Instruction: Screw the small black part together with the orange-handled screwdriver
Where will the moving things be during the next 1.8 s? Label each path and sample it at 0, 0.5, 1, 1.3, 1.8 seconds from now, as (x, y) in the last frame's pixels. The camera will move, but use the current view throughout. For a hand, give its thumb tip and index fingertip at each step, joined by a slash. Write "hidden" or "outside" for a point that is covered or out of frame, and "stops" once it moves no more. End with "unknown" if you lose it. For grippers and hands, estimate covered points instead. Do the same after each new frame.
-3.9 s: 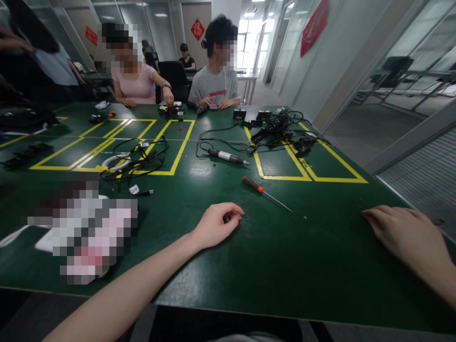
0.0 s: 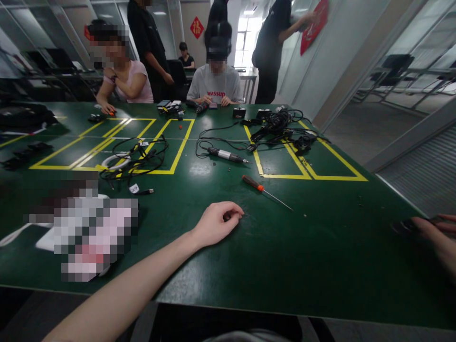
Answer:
small black part: (419, 224) (419, 223) (420, 222) (418, 221) (415, 209)
right hand: (413, 216)/(445, 223) (407, 219)/(440, 224) (410, 223)/(426, 220) (402, 220)/(417, 217) (383, 208)/(379, 200)

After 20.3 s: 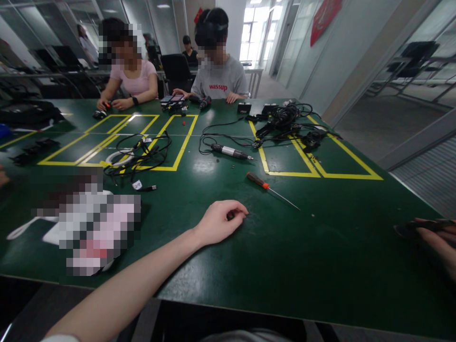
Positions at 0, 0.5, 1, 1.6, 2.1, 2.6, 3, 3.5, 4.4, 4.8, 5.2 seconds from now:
small black part: hidden (391, 234) (262, 225) (246, 217) (246, 217) (246, 218) (245, 219) stops
left hand: (256, 216)/(263, 218) (256, 216)/(262, 218) (265, 231)/(270, 218) (258, 230)/(263, 216) (259, 230)/(260, 219) (260, 232)/(259, 221) (263, 233)/(257, 223) (258, 232)/(255, 224) (258, 234)/(257, 226) (260, 236)/(255, 228) (257, 233)/(263, 224)

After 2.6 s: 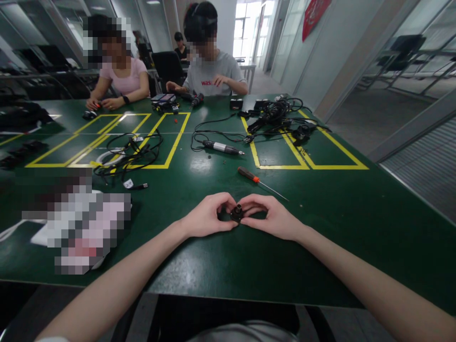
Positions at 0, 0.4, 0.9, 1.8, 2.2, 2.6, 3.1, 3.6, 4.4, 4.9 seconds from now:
orange-handled screwdriver: (256, 180) (256, 180) (256, 180) (256, 180) (256, 180) (256, 180) (256, 180) (256, 180) (262, 177) (266, 196)
right hand: (254, 224)/(250, 211) (252, 225)/(252, 214) (252, 225)/(251, 217) (251, 227)/(255, 224) (251, 228)/(255, 224) (249, 227)/(255, 222) (252, 223)/(253, 221) (273, 186)/(277, 183) (265, 193)/(265, 194) (259, 202)/(264, 212)

